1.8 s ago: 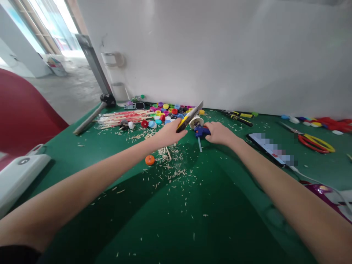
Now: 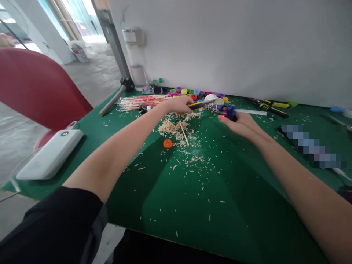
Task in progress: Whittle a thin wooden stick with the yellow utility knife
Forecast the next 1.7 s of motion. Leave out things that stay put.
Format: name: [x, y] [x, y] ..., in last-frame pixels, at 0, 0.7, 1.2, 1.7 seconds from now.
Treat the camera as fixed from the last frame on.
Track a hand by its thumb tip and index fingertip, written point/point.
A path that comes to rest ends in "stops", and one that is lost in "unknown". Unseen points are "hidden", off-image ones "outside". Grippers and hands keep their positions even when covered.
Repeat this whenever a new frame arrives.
blue hot glue gun: [228, 111] [226, 103] stops
right hand: [218, 118]/[222, 121] [215, 107]/[216, 116] [216, 109]/[220, 119] [217, 109]/[221, 120]

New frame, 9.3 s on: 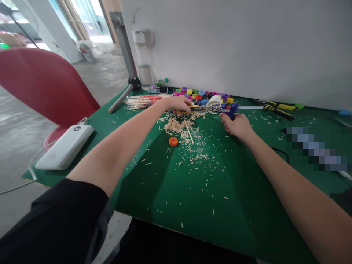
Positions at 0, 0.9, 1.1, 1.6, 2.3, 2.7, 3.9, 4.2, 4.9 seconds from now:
yellow and black utility knife: [194, 108] [193, 108] [193, 108] [193, 108] [192, 110] [192, 111] [187, 103] [191, 102] [190, 99]
blue hot glue gun: [230, 109] [229, 110] [229, 109] [228, 110] [230, 111] [232, 109] [233, 108] [230, 109] [224, 117]
left hand: [188, 115]/[193, 112] [188, 115]/[191, 112] [188, 115]/[191, 113] [188, 116]/[191, 114] [188, 116]/[191, 114] [189, 116]/[192, 116] [190, 106]/[192, 104] stops
right hand: [220, 113]/[224, 124] [220, 114]/[222, 122] [219, 114]/[223, 123] [218, 115]/[225, 124] [219, 115]/[224, 124] [221, 112]/[220, 117] [223, 110]/[222, 118] [222, 113]/[226, 117] [225, 122]/[234, 119]

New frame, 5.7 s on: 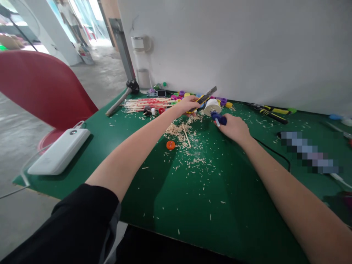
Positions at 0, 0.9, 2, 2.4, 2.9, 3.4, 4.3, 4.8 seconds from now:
yellow and black utility knife: [203, 99] [211, 100] [220, 129] [217, 141] [215, 144] [214, 144] [218, 143] [213, 150]
orange bottle cap: [171, 145] [171, 145] [171, 144] [171, 144] [172, 142] [174, 138] [177, 141] [177, 141]
left hand: [202, 108]/[202, 103] [211, 109]/[212, 105] [195, 149]/[196, 141] [174, 147]/[171, 145] [172, 148]/[177, 143] [171, 143]/[177, 133] [186, 137]/[184, 138] [193, 131]/[191, 136]
right hand: [215, 123]/[220, 121] [216, 122]/[218, 120] [218, 133]/[212, 135] [219, 148]/[215, 143] [221, 150]/[216, 143] [220, 150]/[215, 144] [223, 149]/[217, 145] [218, 153]/[213, 149]

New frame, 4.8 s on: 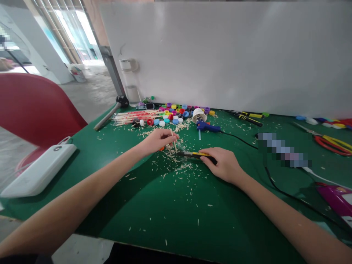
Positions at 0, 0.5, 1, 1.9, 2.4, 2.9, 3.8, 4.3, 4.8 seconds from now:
left hand: [177, 138]/[176, 143] [176, 139]/[177, 128] [178, 141]/[182, 132] stops

